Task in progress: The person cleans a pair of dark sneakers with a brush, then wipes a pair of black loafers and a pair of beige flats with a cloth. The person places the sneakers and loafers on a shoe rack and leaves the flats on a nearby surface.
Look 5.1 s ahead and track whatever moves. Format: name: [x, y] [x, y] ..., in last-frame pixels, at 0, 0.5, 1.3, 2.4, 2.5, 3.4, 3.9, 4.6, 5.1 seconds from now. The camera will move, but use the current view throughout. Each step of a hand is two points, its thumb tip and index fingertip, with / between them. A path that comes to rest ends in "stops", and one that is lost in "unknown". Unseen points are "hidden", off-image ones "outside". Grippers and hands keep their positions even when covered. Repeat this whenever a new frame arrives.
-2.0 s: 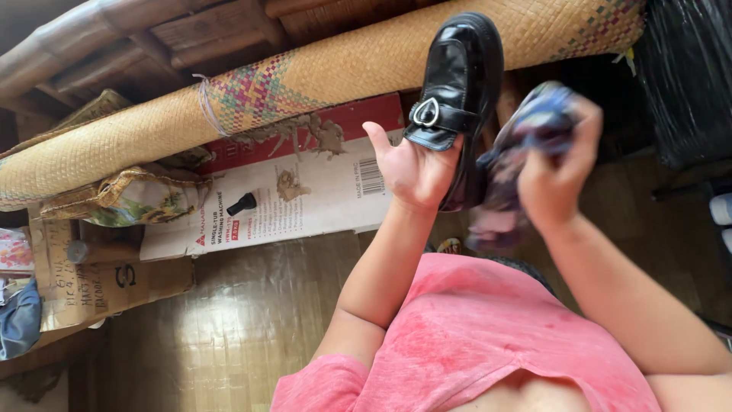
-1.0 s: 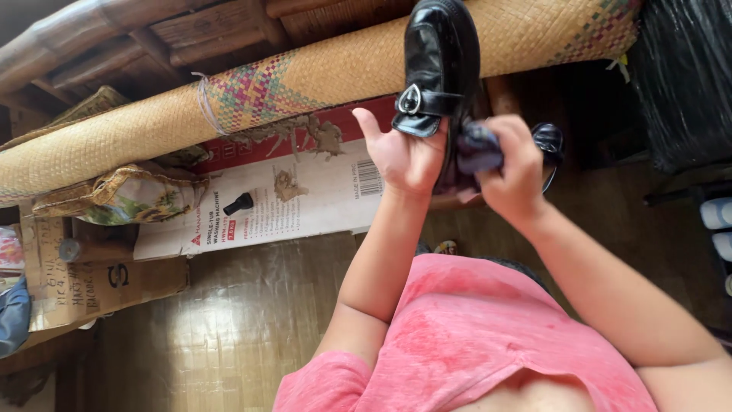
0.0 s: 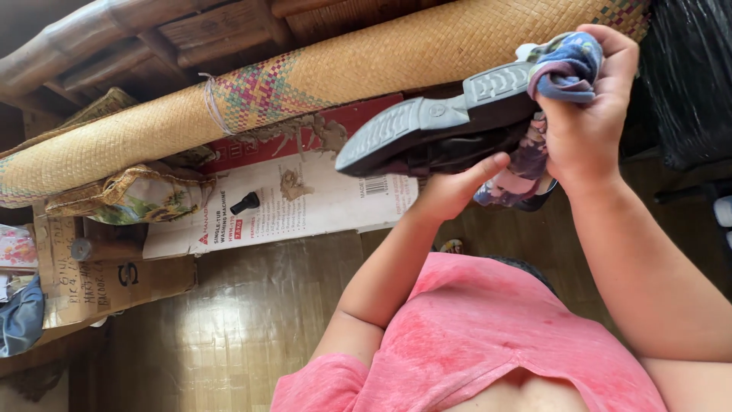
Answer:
black loafer: [440, 128] [441, 153] [431, 141] [467, 99] [463, 96] [439, 105] [450, 121] [436, 140] [454, 114]
blue floral cloth: [549, 103] [537, 119] [493, 148] [503, 134] [506, 141] [487, 183] [537, 128] [540, 106] [467, 171]
left hand: [495, 161]/[504, 148] [507, 144]/[517, 143] [484, 169]/[487, 152] [413, 125]/[482, 97] [403, 123]/[470, 98] [351, 119]/[391, 86] [438, 128]/[459, 122] [436, 143]/[453, 149] [404, 140]/[410, 147]
right hand: [534, 83]/[578, 39] [533, 129]/[568, 92] [480, 151]/[493, 131] [494, 136]/[492, 109] [497, 134]/[495, 117] [534, 133]/[539, 123] [525, 117]/[537, 91] [507, 124]/[502, 100] [466, 163]/[469, 147]

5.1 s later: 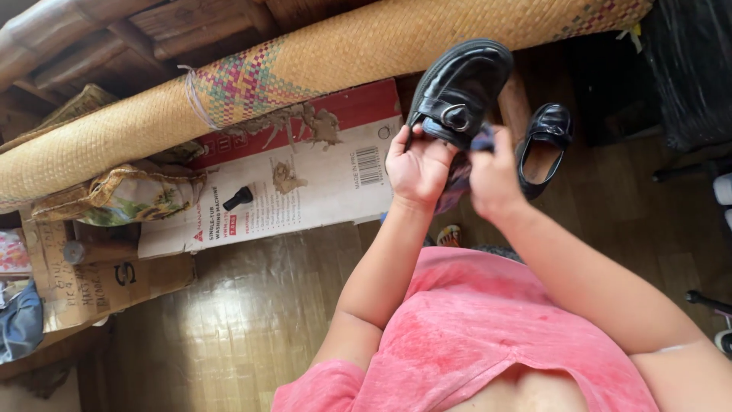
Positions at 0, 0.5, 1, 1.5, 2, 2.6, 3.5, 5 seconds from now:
black loafer: [457, 97] [431, 125] [398, 138] [424, 151] [494, 183] [585, 241] [554, 369] [482, 375]
black loafer: [544, 149] [544, 149] [544, 149] [544, 149] [545, 160] [521, 197] outside outside
blue floral cloth: [471, 158] [482, 129] [455, 170] [462, 136] stops
left hand: [404, 126]/[412, 133] [395, 146]/[407, 152] [359, 166]/[369, 167] [383, 175]/[396, 168] [471, 179]/[472, 182] [571, 280]/[579, 262] [545, 375]/[538, 371] [436, 376]/[449, 375]
right hand: [471, 149]/[473, 132] [486, 139]/[481, 126] [460, 177]/[469, 161] [495, 189]/[522, 167] [530, 200]/[537, 203] [522, 266]/[530, 253] outside outside

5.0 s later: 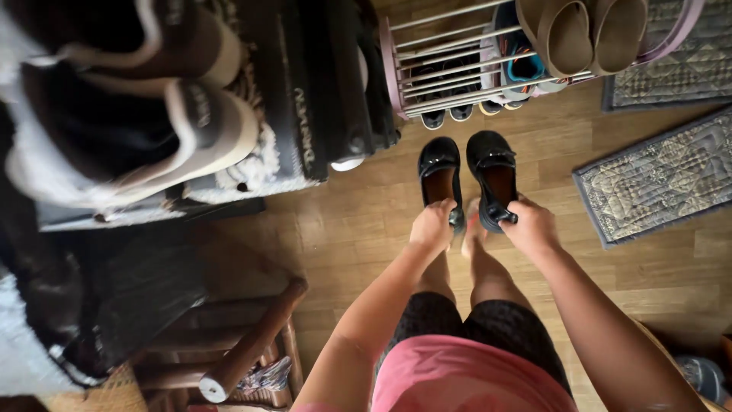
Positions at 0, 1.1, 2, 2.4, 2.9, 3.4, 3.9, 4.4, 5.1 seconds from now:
black loafer: [440, 177] [403, 170] [403, 127] hidden hidden hidden hidden hidden hidden
black loafer: [494, 177] [438, 164] [439, 114] hidden hidden hidden hidden hidden hidden
beige flat with strap: hidden hidden hidden [351, 337] [351, 337] [351, 337] [351, 337] [351, 337] [332, 323]
beige flat with strap: hidden hidden hidden [361, 327] [361, 327] [361, 327] [361, 327] [361, 327] [342, 293]
left hand: [449, 226]/[453, 206] [420, 197]/[420, 182] [476, 212]/[470, 192] [431, 187]/[404, 171] [368, 269]/[339, 268] [376, 339]/[358, 340] [367, 328]/[355, 327] [395, 287]/[388, 283] [358, 269]/[363, 261]
right hand: [498, 222]/[509, 220] [451, 189]/[451, 187] [498, 191]/[494, 178] [430, 186]/[412, 161] [365, 273]/[337, 264] [378, 335]/[357, 331] [371, 322]/[362, 315] [396, 277]/[394, 271] [368, 240]/[366, 248]

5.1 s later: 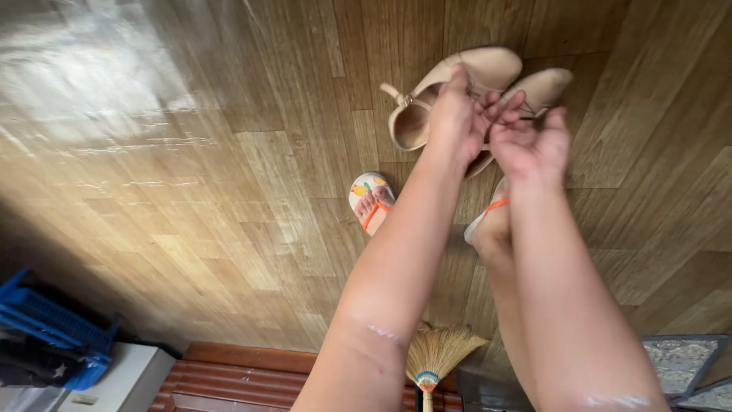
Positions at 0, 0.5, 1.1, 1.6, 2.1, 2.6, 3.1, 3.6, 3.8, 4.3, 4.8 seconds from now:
left hand: [456, 66]/[471, 75] [467, 164]/[523, 92] unknown
right hand: [560, 104]/[528, 95] outside unknown

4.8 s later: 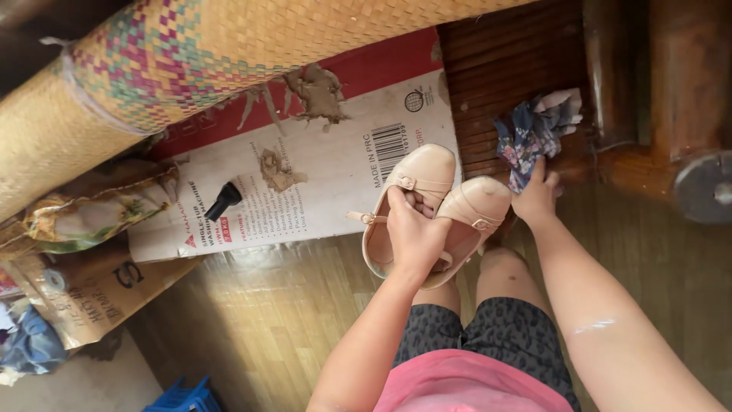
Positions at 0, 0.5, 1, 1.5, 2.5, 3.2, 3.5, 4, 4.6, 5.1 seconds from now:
blue floral cloth: [533, 135] [634, 230] outside hidden hidden hidden hidden hidden hidden hidden
beige flat with strap: [405, 204] [426, 205] [544, 277] [638, 292] outside outside outside outside outside outside
beige flat with strap: [467, 227] [499, 229] [631, 408] outside outside outside outside outside outside outside
left hand: [451, 206]/[419, 200] [469, 212]/[442, 196] [709, 320]/[570, 265] outside/[690, 260] unknown
right hand: [512, 192]/[541, 164] [619, 223]/[624, 205] outside unknown

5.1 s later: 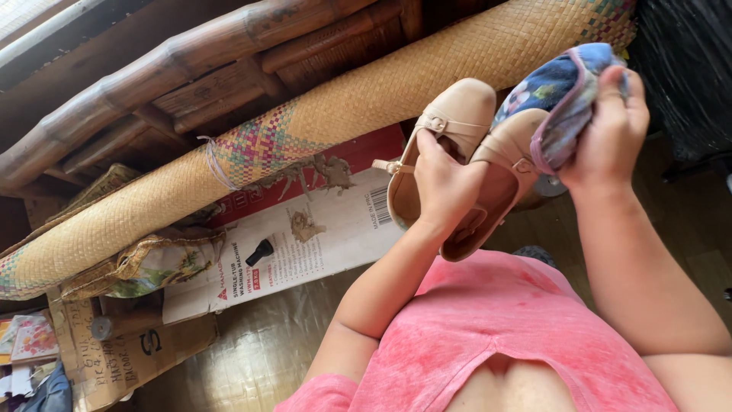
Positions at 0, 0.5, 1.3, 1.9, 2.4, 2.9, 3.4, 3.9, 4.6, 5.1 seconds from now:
blue floral cloth: [563, 101] [551, 105] [525, 127] [569, 109] [525, 148] [507, 146] [492, 121] [474, 128] [530, 172] [527, 152]
beige flat with strap: [439, 147] [450, 148] [438, 134] [444, 135] [421, 100] [423, 78] [415, 70] [372, 41] [427, 134] [449, 155]
beige flat with strap: [495, 183] [499, 200] [485, 184] [502, 181] [483, 140] [460, 137] [453, 123] [435, 58] [417, 78] [462, 92]
left hand: [485, 153]/[446, 141] [499, 151]/[458, 146] [483, 135]/[445, 126] [479, 148]/[443, 125] [454, 117]/[426, 93] [447, 109]/[452, 106] [419, 85]/[430, 80] [405, 62]/[413, 53] [389, 62]/[399, 53] [423, 80]/[429, 77]
right hand: [613, 73]/[593, 76] [561, 91]/[576, 79] [509, 146]/[517, 136] [581, 70]/[591, 42] [532, 158]/[537, 147] [495, 152]/[514, 153] [495, 130]/[499, 112] [441, 172]/[466, 110] [481, 174]/[540, 156] [484, 152]/[531, 149]

